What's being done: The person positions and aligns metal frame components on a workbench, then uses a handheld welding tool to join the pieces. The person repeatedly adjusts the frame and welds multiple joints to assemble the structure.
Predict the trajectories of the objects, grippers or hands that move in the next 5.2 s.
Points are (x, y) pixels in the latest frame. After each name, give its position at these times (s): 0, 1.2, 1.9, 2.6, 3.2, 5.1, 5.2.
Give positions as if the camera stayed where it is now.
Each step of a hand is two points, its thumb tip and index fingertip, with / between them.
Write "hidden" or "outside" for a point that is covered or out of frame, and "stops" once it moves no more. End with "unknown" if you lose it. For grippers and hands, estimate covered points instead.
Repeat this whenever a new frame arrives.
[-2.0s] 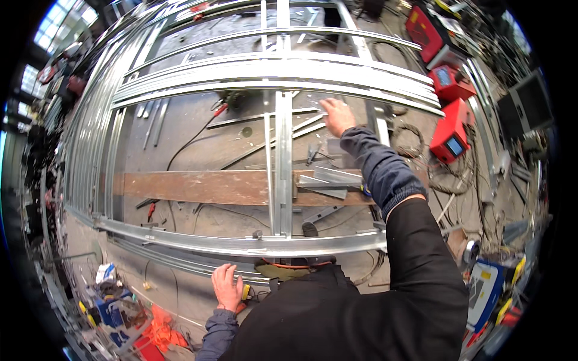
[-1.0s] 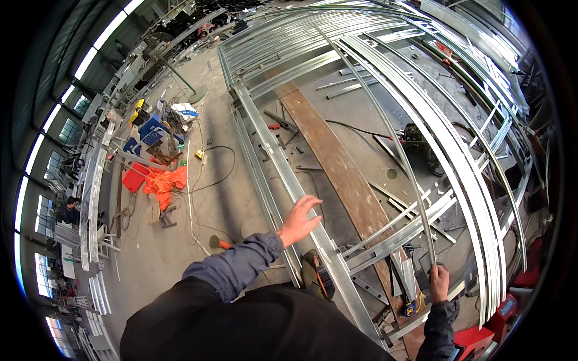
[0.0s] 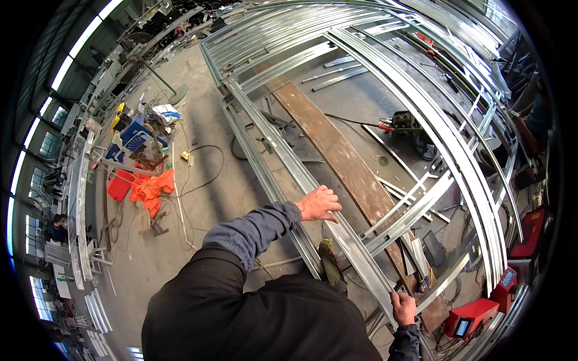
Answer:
long galvanized metal tube: (312, 183) (323, 211) (333, 231) (317, 215) (307, 203) (320, 217) (320, 217)
long galvanized metal tube: hidden hidden hidden (434, 135) (392, 131) (325, 214) (325, 214)
left hand: (335, 224)/(337, 209) (320, 211)/(319, 200) (304, 207)/(318, 201) (302, 211)/(315, 203) (309, 209)/(319, 203) (308, 205)/(313, 202) (307, 205)/(312, 202)
right hand: (392, 294)/(396, 304) (371, 283)/(375, 281) (361, 282)/(370, 273) (462, 199)/(466, 192) (437, 236)/(440, 246) (375, 289)/(378, 281) (374, 288)/(377, 280)

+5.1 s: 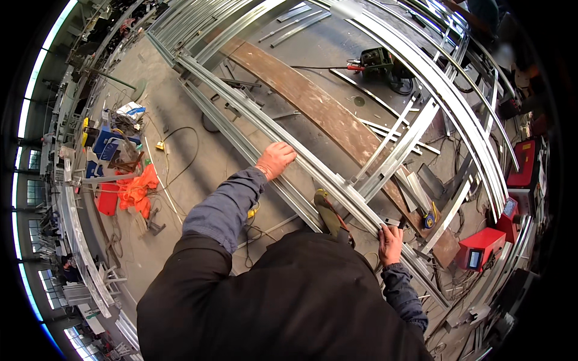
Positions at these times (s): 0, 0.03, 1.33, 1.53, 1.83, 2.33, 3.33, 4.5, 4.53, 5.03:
long galvanized metal tube: (307, 169) (307, 169) (318, 173) (323, 171) (322, 169) (313, 160) stops
long galvanized metal tube: (311, 164) (310, 164) (322, 170) (328, 169) (327, 167) (316, 156) stops
left hand: (291, 159)/(295, 155) (290, 159)/(294, 154) (286, 155)/(294, 143) (287, 154)/(295, 142) (286, 154)/(295, 138) (362, 175)/(363, 151) (360, 206)/(365, 204) (202, 119)/(199, 116) (198, 113)/(194, 109) (247, 112)/(250, 103)
right hand: (381, 232)/(382, 224) (380, 232)/(382, 223) (366, 229)/(378, 217) (382, 225)/(398, 212) (529, 236)/(538, 243) (355, 261)/(368, 232) (300, 283)/(307, 259) (230, 233)/(227, 201) (223, 225)/(221, 192) (247, 177)/(252, 165)

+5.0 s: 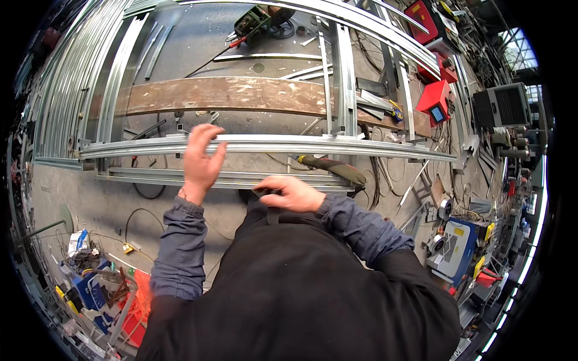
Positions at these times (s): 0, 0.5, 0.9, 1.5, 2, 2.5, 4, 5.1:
handheld laser welding gun: hidden hidden hidden (272, 158) (258, 172) (250, 198) hidden (154, 84)
left hand: (220, 145)/(218, 133) (235, 199)/(236, 189) (230, 198)/(230, 188) (222, 193)/(221, 184) (222, 192)/(224, 185) (236, 195)/(242, 188) (39, 192)/(44, 148) (179, 168)/(184, 144)
right hand: (267, 202)/(259, 189) (302, 161)/(305, 159) (300, 168)/(301, 166) (318, 179)/(306, 166) (325, 193)/(312, 178) (338, 216)/(325, 200) (115, 245)/(93, 158) (162, 115)/(155, 114)

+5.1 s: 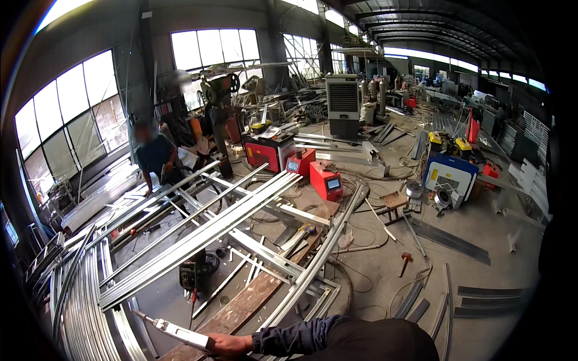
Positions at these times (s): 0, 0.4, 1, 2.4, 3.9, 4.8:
long galvanized metal tube: (296, 294) (296, 294) (296, 294) outside outside outside
long galvanized metal tube: (293, 292) (293, 292) (293, 292) outside outside outside
handheld laser welding gun: (183, 335) (181, 357) outside outside outside outside
left hand: outside/(229, 359) outside outside outside outside outside
right hand: (202, 346)/(197, 349) outside/(182, 360) outside outside outside outside

